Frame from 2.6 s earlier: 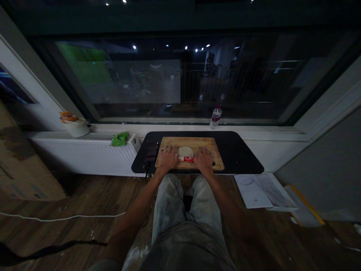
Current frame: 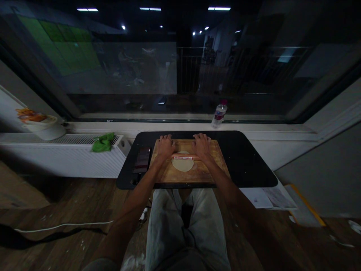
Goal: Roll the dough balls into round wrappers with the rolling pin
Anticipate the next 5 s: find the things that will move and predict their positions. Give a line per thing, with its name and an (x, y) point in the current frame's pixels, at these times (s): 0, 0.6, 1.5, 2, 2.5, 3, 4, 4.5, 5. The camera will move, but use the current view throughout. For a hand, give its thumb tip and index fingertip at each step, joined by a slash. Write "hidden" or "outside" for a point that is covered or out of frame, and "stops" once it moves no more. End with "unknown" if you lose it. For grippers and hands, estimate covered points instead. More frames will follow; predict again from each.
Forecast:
left hand: (172, 141)/(172, 138) (173, 146)/(172, 144) (171, 155)/(171, 154) (176, 154)/(174, 153) (174, 145)/(172, 146) (172, 139)/(170, 140) (172, 136)/(171, 137) (172, 139)/(170, 140) (173, 146)/(171, 144)
right hand: (194, 141)/(192, 137) (195, 143)/(194, 141) (193, 156)/(192, 154) (194, 153)/(194, 151) (193, 146)/(194, 145) (193, 138)/(194, 141) (193, 135)/(192, 138) (192, 140)/(194, 140) (192, 147)/(194, 140)

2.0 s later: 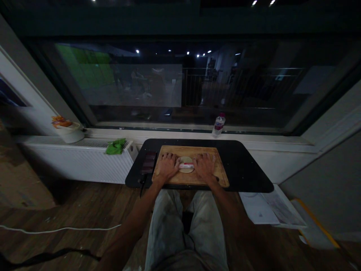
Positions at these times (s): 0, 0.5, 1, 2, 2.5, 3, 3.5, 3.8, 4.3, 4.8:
wooden rolling pin with red and white label: (187, 166) (185, 162) (184, 160) (184, 157) (184, 159) (184, 161) (185, 164) (186, 164) (185, 162) (184, 160)
left hand: (179, 159)/(177, 159) (177, 151)/(175, 152) (175, 145)/(174, 146) (175, 143)/(175, 145) (175, 146)/(173, 147) (176, 152)/(174, 150) (174, 157)/(174, 152) (174, 157)/(174, 155) (178, 154)/(176, 155) (177, 149)/(174, 151)
right hand: (195, 158)/(196, 157) (194, 152)/(195, 152) (195, 145)/(195, 148) (194, 143)/(194, 145) (194, 147)/(195, 148) (194, 153)/(195, 147) (193, 157)/(195, 151) (194, 161)/(192, 155) (193, 156)/(194, 153) (194, 151)/(195, 151)

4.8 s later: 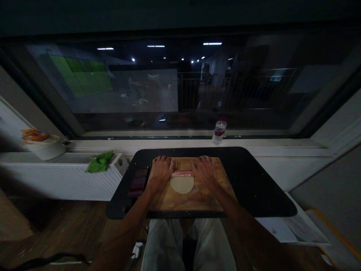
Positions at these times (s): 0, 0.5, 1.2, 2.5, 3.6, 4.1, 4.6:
left hand: (172, 160)/(170, 162) (171, 153)/(169, 157) (171, 150)/(170, 154) (171, 170)/(171, 171) (171, 171)/(172, 167) (171, 165)/(172, 164) (171, 163)/(170, 163)
right hand: (193, 162)/(195, 162) (191, 155)/(195, 154) (192, 153)/(195, 153) (195, 170)/(195, 165) (196, 169)/(197, 161) (195, 163)/(195, 156) (193, 160)/(192, 153)

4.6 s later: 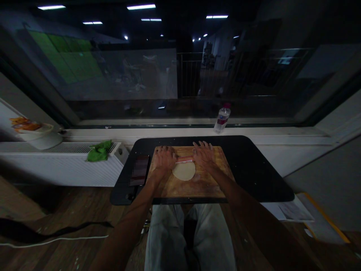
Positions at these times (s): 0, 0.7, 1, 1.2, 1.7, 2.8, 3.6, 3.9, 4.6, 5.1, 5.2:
wooden rolling pin with red and white label: (184, 160) (185, 161) (185, 162) (185, 164) (187, 167) (186, 172) (185, 170) (184, 167) (182, 164) (183, 160) (183, 159)
left hand: (173, 152)/(171, 152) (173, 155)/(172, 155) (175, 158)/(173, 158) (175, 160)/(173, 160) (174, 164)/(175, 161) (170, 163)/(172, 156) (169, 160)/(169, 153) (169, 156)/(169, 149) (169, 146)/(169, 139) (171, 140)/(171, 135) (172, 139)/(172, 134)
right hand: (194, 149)/(194, 143) (196, 153)/(196, 146) (197, 156)/(198, 149) (197, 159)/(199, 151) (199, 167)/(201, 157) (202, 174)/(200, 164) (198, 163)/(196, 159) (196, 160)/(195, 158) (195, 153)/(195, 153) (197, 147)/(198, 150) (198, 145)/(199, 149)

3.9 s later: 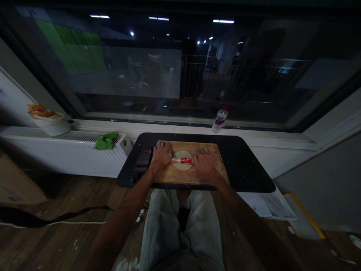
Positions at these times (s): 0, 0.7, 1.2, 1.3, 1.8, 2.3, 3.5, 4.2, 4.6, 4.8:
wooden rolling pin with red and white label: (182, 160) (181, 158) (182, 155) (182, 154) (182, 154) (182, 156) (182, 163) (191, 148) stops
flat round dough wrapper: (182, 160) (182, 160) (182, 160) (182, 160) (182, 160) (182, 160) (182, 160) (186, 159) (189, 163) (189, 164)
left hand: (170, 149)/(169, 144) (170, 141)/(170, 135) (172, 136)/(173, 131) (173, 135)/(174, 131) (174, 135)/(174, 132) (172, 140)/(173, 137) (171, 153)/(170, 150) (192, 163)/(180, 150) (188, 172)/(191, 153) (186, 174)/(190, 154)
right hand: (194, 154)/(193, 153) (193, 149)/(193, 149) (196, 143)/(196, 147) (197, 142)/(197, 146) (196, 141)/(197, 145) (197, 148)/(195, 143) (192, 165)/(191, 158) (201, 158)/(200, 153) stops

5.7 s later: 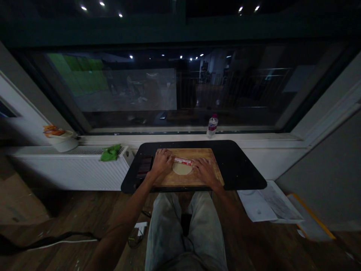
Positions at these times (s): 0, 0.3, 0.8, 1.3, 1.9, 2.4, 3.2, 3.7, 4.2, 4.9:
wooden rolling pin with red and white label: (183, 161) (182, 164) (182, 163) (183, 161) (183, 162) (183, 167) (182, 171) (183, 172) (183, 171) (183, 164)
left hand: (171, 155)/(172, 156) (172, 159)/(174, 160) (170, 158)/(173, 152) (171, 154)/(172, 152) (171, 153)/(170, 151) (171, 160)/(171, 156) (171, 167)/(170, 161) (171, 170)/(171, 163) (171, 167)/(170, 160) (172, 154)/(171, 149)
right hand: (194, 166)/(190, 161) (194, 164)/(190, 160) (191, 157)/(189, 152) (192, 150)/(192, 148) (191, 152)/(192, 148) (193, 160)/(191, 154) (194, 166)/(195, 159) (194, 169)/(195, 160) (194, 167)/(195, 158) (191, 153)/(192, 151)

